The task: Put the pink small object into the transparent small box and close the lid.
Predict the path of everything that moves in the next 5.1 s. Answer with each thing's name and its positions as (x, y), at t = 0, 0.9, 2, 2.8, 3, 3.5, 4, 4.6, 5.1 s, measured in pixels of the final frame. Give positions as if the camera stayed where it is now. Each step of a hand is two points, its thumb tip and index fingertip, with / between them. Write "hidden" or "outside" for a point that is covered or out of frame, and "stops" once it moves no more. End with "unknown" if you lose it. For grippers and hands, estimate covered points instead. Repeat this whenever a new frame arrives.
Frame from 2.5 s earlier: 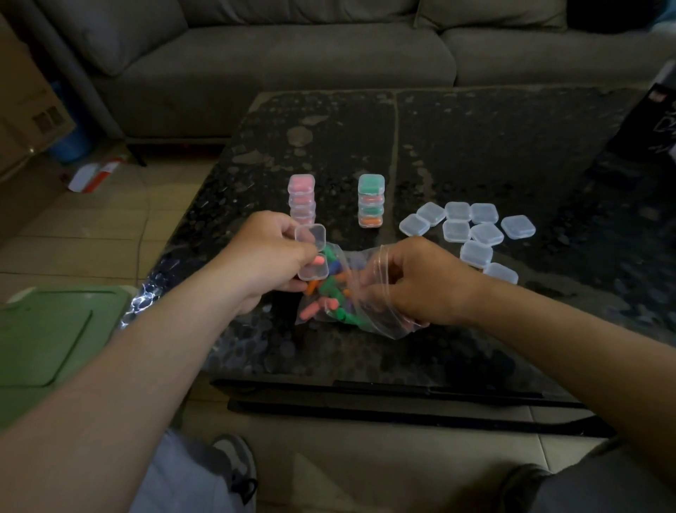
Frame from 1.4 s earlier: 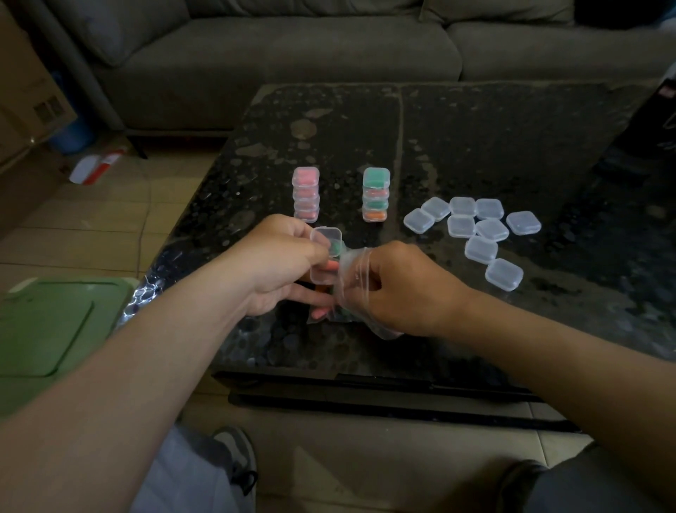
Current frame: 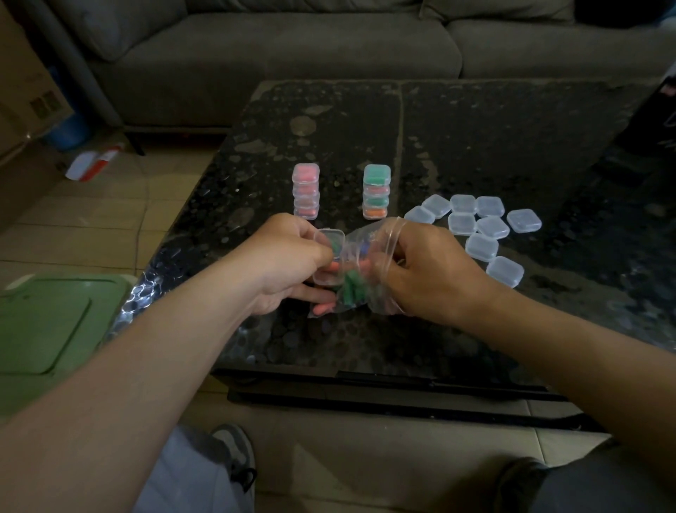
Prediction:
small clear plastic box: (328, 267) (334, 260) (362, 238) (375, 234) (376, 233) (375, 223) (333, 166) (299, 153) (303, 159)
clear zip bag of colorful earplugs: (357, 275) (372, 268) (367, 284) stops
pink foam earplug: (332, 267) (338, 260) (363, 237) (375, 232) (376, 231) (375, 221) (335, 162) (299, 150) (303, 156)
pink foam earplug: hidden (423, 234) (364, 244) (375, 237) (376, 236) (375, 226) (332, 170) (298, 155) (303, 161)
left hand: (326, 262)/(336, 252) (340, 253)/(338, 245) (366, 236)/(366, 221) (381, 246)/(387, 228) (376, 243)/(384, 225) (363, 231)/(367, 210) (308, 193)/(299, 139) (287, 191)/(279, 144) (289, 198)/(282, 151)
right hand: (365, 254)/(367, 259) (426, 231)/(427, 230) (383, 235)/(370, 214) (384, 239)/(376, 219) (385, 240)/(375, 218) (384, 222)/(376, 209) (349, 205)/(343, 163) (310, 219)/(301, 196) (313, 216)/(305, 197)

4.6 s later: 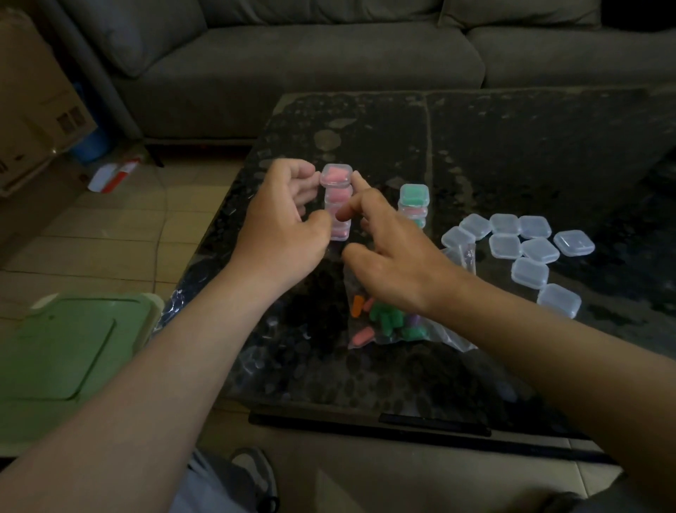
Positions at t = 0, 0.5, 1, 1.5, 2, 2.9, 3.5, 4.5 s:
left hand: (323, 215)/(315, 167) (322, 221)/(316, 172) (320, 222)/(317, 176) (322, 216)/(315, 173) (332, 209)/(318, 163) (323, 208)/(311, 165) (323, 211)/(312, 167) (327, 210)/(326, 197)
right hand: (349, 246)/(339, 221) (351, 242)/(342, 221) (347, 245)/(341, 224) (356, 242)/(344, 201) (356, 239)/(335, 179) (359, 248)/(343, 192) (355, 246)/(343, 194) (360, 251)/(337, 212)

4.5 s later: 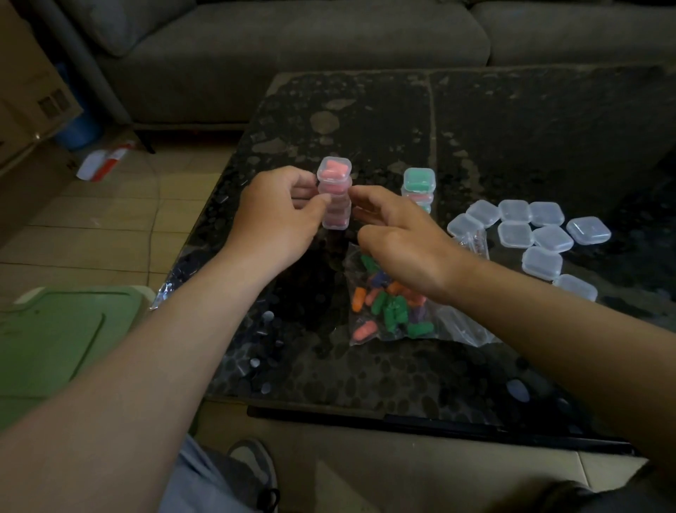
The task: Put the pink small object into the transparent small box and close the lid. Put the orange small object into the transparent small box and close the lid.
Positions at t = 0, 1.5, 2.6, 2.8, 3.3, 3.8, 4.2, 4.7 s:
small clear plastic box: (576, 287) (576, 287) (574, 288) (574, 272) (529, 219) (471, 210) (418, 223) (397, 251)
left hand: (325, 197)/(324, 183) (367, 189)/(367, 178) (560, 297)/(563, 273) (565, 281)/(568, 249) (529, 229)/(529, 210) (460, 230)/(472, 209) (390, 190)/(405, 184) (399, 242)/(401, 208)
right hand: (361, 241)/(336, 199) (416, 222)/(392, 201) (578, 303)/(577, 274) (567, 287)/(574, 253) (528, 235)/(537, 217) (461, 224)/(470, 199) (430, 246)/(434, 202) (478, 231)/(480, 215)

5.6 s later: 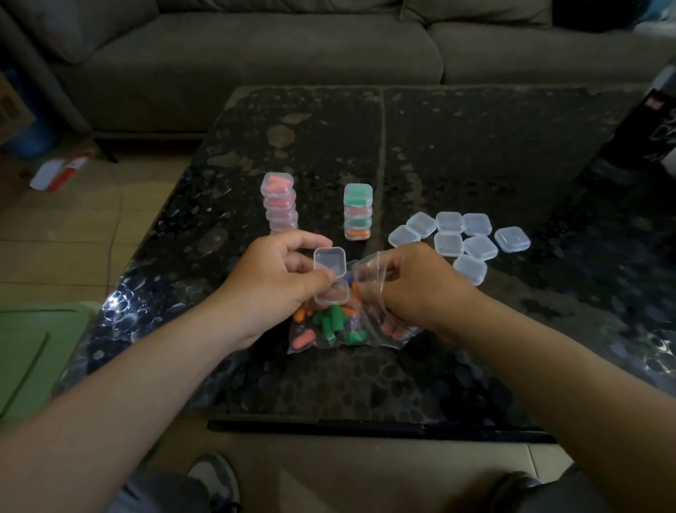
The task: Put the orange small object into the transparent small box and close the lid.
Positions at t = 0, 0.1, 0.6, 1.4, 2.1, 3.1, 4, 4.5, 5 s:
small clear plastic box: (331, 282) (330, 282) (331, 281) (350, 270) (352, 266) (321, 278) stops
clear zip bag of colorful earplugs: (353, 310) (351, 310) (356, 303) (350, 314) (350, 314) (351, 308) (344, 308) (338, 309) (338, 307)
orange foam earplug: hidden hidden hidden (354, 260) hidden (325, 280) stops
left hand: (332, 277)/(334, 248) (331, 276)/(334, 247) (337, 274)/(336, 246) (348, 265)/(353, 224) (352, 268)/(351, 219) (329, 280)/(329, 259) stops
right hand: (355, 285)/(348, 286) (354, 284)/(352, 288) (385, 289)/(378, 280) (364, 266)/(352, 257) (352, 277)/(343, 267) (358, 284)/(358, 289) (335, 283)/(338, 288) (333, 294)/(335, 297) (348, 292)/(352, 303)

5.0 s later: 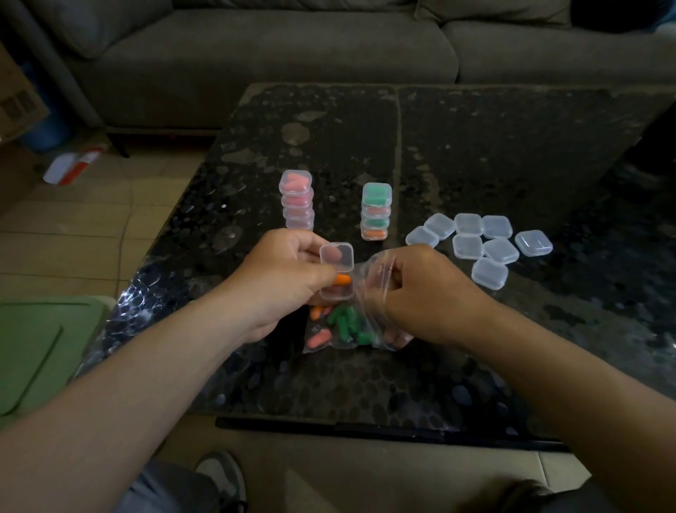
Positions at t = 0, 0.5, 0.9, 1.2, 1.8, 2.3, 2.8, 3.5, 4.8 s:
small clear plastic box: (337, 277) (339, 277) (348, 274) (361, 272) (367, 268) (367, 265) (369, 259) (376, 254) (377, 258)
clear zip bag of colorful earplugs: (358, 309) (374, 304) (381, 316) stops
orange foam earplug: (342, 279) (345, 279) (352, 274) (364, 268) (368, 267) (366, 263) (371, 258) (375, 253) (377, 257)
orange foam earplug: hidden (408, 284) (426, 238) (385, 267) (367, 280) (369, 279) (370, 270) (375, 258) (377, 262)
left hand: (342, 278)/(343, 262) (343, 278)/(344, 262) (354, 272)/(348, 256) (364, 265)/(361, 251) (370, 267)/(368, 253) (371, 262)/(368, 248) (367, 259)/(372, 244) (371, 264)/(383, 234) (374, 267)/(383, 251)
right hand: (366, 293)/(371, 305) (406, 284)/(408, 287) (424, 240)/(419, 235) (394, 271)/(378, 265) (377, 281)/(372, 278) (380, 271)/(367, 273) (375, 283)/(369, 211) (388, 253)/(373, 249) (391, 258)/(377, 254)

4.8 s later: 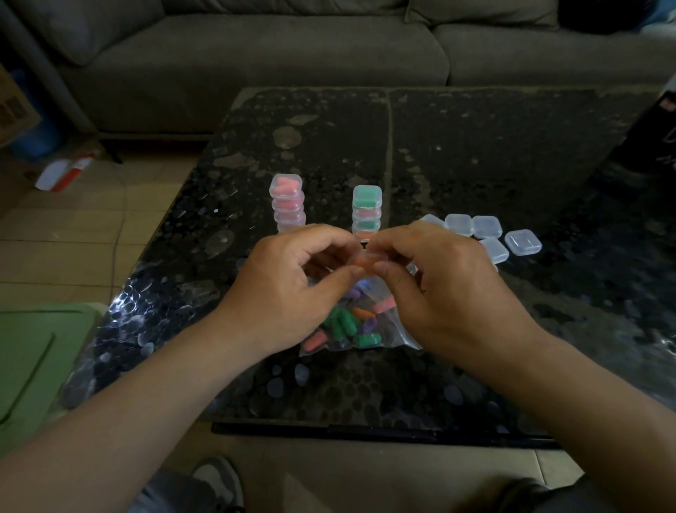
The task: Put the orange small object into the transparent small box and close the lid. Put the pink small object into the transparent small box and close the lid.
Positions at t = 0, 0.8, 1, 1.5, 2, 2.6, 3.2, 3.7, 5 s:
small clear plastic box: (367, 260) (382, 210) (372, 181) (372, 178) (369, 183) stops
small clear plastic box: (492, 269) (492, 269) (492, 269) (492, 269) (492, 269) (492, 269) (492, 269) (484, 272) (438, 239)
orange foam earplug: (367, 259) (381, 205) (373, 176) (375, 172) (370, 179) stops
orange foam earplug: (367, 264) (380, 213) (373, 185) (372, 185) (369, 189) stops
left hand: (363, 269)/(371, 253) (356, 245)/(362, 184) (360, 240)/(355, 165) (372, 229)/(377, 171) (371, 227)/(366, 174) (357, 218)/(353, 170) (435, 262)/(430, 242) (440, 273)/(437, 253) (420, 251)/(426, 236)
right hand: (380, 260)/(366, 256) (393, 227)/(387, 197) (386, 234)/(388, 205) (392, 249)/(380, 210) (390, 253)/(378, 213) (401, 240)/(390, 206) (490, 240)/(481, 231) (471, 276)/(480, 256) (424, 240)/(434, 228)

